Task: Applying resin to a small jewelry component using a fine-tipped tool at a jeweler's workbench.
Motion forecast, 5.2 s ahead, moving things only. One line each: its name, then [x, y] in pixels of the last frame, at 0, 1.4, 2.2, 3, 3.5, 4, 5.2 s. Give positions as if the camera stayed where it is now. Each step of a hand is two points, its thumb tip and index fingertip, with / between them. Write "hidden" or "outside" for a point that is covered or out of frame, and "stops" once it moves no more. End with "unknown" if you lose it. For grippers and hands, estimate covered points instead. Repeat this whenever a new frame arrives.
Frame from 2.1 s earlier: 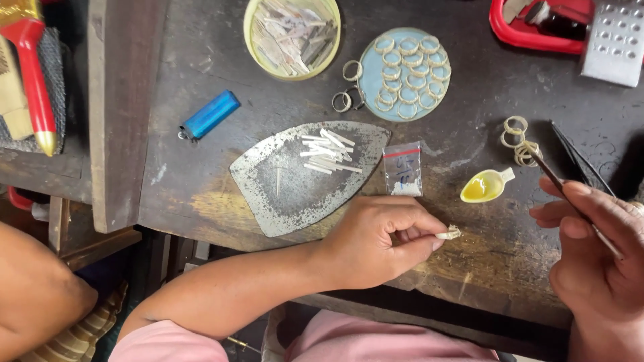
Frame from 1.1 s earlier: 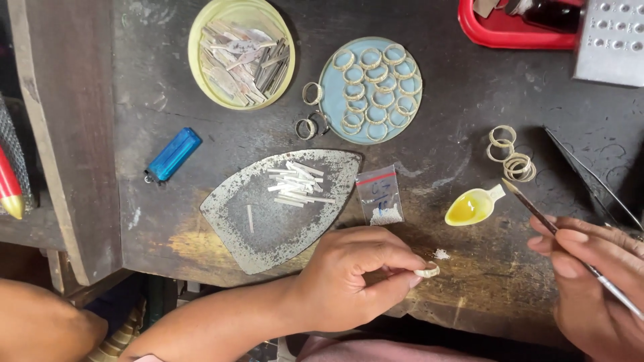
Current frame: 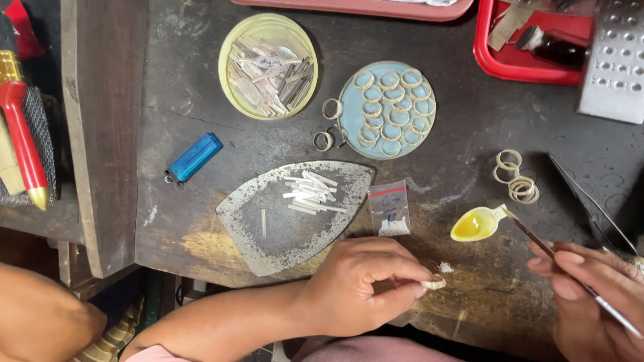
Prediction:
fine-tipped brown and silver brush: [572, 271] [559, 263] [542, 335] [519, 324] [554, 328] [558, 269] [515, 337]
left hand: [427, 284]/[429, 279] [426, 293]/[429, 290] [425, 289]/[430, 284] [428, 290]/[430, 290] [426, 287]/[429, 284] [426, 286]/[433, 284] [423, 285]/[421, 295]
right hand: [565, 277]/[566, 259] [557, 252]/[550, 254] [560, 346]/[546, 332] [523, 336]/[517, 313] [568, 341]/[557, 320] [558, 264]/[554, 261] [518, 344]/[515, 327]

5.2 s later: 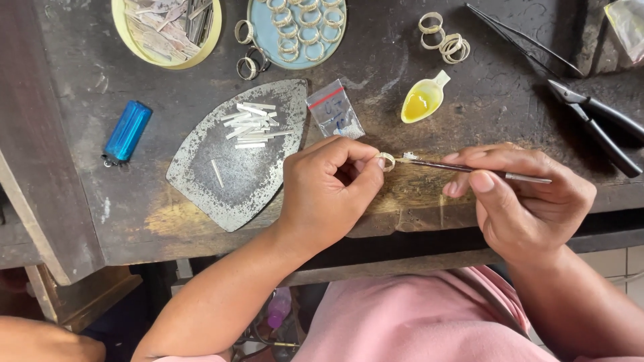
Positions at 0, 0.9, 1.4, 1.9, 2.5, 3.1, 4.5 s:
small silver ring: [385, 162] [386, 162] [387, 162] [384, 164] [385, 165] [385, 167] [388, 179]
fine-tipped brown and silver brush: [473, 170] [471, 174] [472, 177] [488, 151] [480, 151] [476, 151] [467, 166]
left hand: [375, 159]/[375, 169] [377, 157]/[376, 169] [377, 157]/[376, 169] [380, 160]/[386, 149] [379, 158]/[386, 147] [380, 160]/[389, 148] [384, 171]/[394, 165]
right hand: [476, 172]/[472, 164] [465, 175]/[468, 167] [465, 176]/[466, 169] [482, 146]/[492, 146] [473, 145]/[483, 145] [473, 144]/[482, 144] [469, 170]/[468, 159]

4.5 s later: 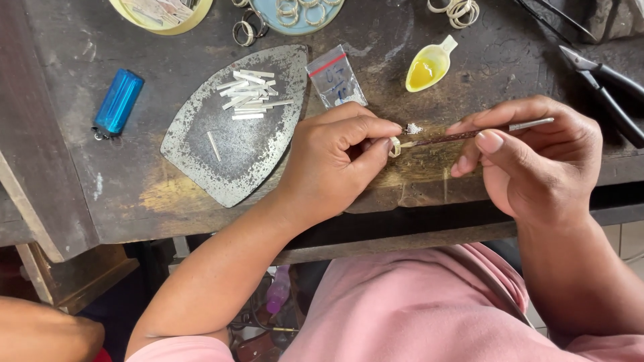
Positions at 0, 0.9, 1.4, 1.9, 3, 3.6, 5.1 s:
right hand: [478, 137]/[477, 125] [480, 142]/[478, 124] [478, 135]/[478, 125] [488, 130]/[485, 127] [484, 130]/[484, 130] [490, 131]/[489, 130] [488, 132]/[487, 134]

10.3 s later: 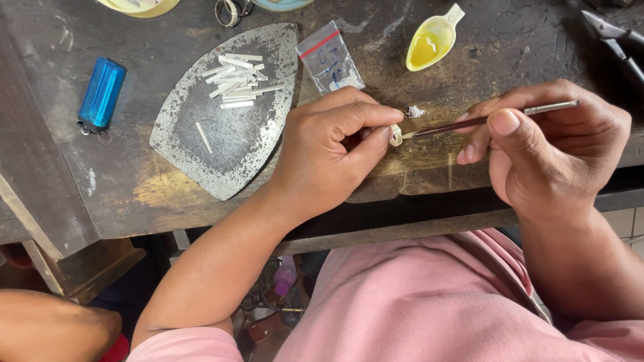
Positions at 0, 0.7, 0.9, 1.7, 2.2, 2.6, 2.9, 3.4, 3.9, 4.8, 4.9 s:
small silver ring: [395, 135] [395, 136] [395, 136] [398, 134] [397, 118] [392, 114] [393, 114] [392, 114] [394, 115] [395, 121] [395, 121]
fine-tipped brown and silver brush: [489, 120] [487, 127] [489, 126] [504, 117] [513, 95] [489, 84] [489, 83] [489, 85] [487, 87] [493, 95] [494, 97]
left hand: [389, 122]/[402, 119] [389, 124]/[402, 121] [390, 124]/[402, 121] [389, 127]/[401, 120] [389, 124]/[388, 116] [387, 121]/[387, 113] [387, 121]/[387, 113] [388, 121]/[388, 113] [387, 122]/[388, 118] stops
right hand: [497, 116]/[495, 115] [494, 125]/[492, 126] [497, 123]/[495, 124] [525, 107]/[514, 112] [543, 79]/[519, 93] [512, 73]/[492, 80] [510, 74]/[490, 79] [510, 77]/[492, 83] [503, 82]/[488, 83] [511, 90]/[500, 89] [511, 94]/[500, 90]

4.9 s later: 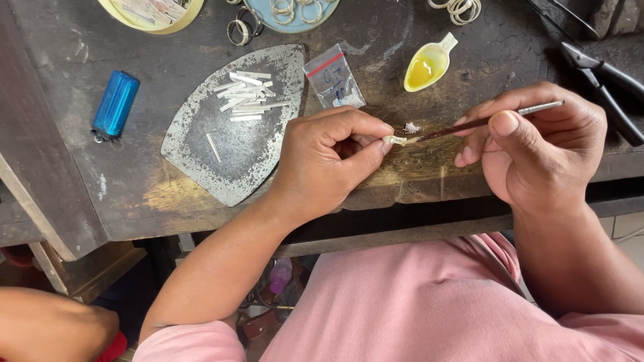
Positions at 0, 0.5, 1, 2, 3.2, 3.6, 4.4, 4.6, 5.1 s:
fine-tipped brown and silver brush: [484, 122] [493, 116] [570, 71] [506, 34] [478, 140] [475, 140] [505, 112] [502, 112] [499, 114]
left hand: [389, 142]/[391, 140] [385, 145]/[391, 136] [387, 146]/[393, 141] [383, 133]/[393, 127] [379, 127]/[376, 138] [379, 127]/[376, 138] [389, 130]/[393, 123] [385, 131]/[392, 123] [383, 131]/[391, 127]
right hand: [499, 121]/[489, 115] [514, 111]/[498, 112] [591, 66]/[576, 64] [508, 25]/[500, 31] [484, 141]/[472, 139] [480, 139]/[470, 138] [511, 102]/[504, 107] [507, 100]/[501, 109] [505, 99]/[500, 112]

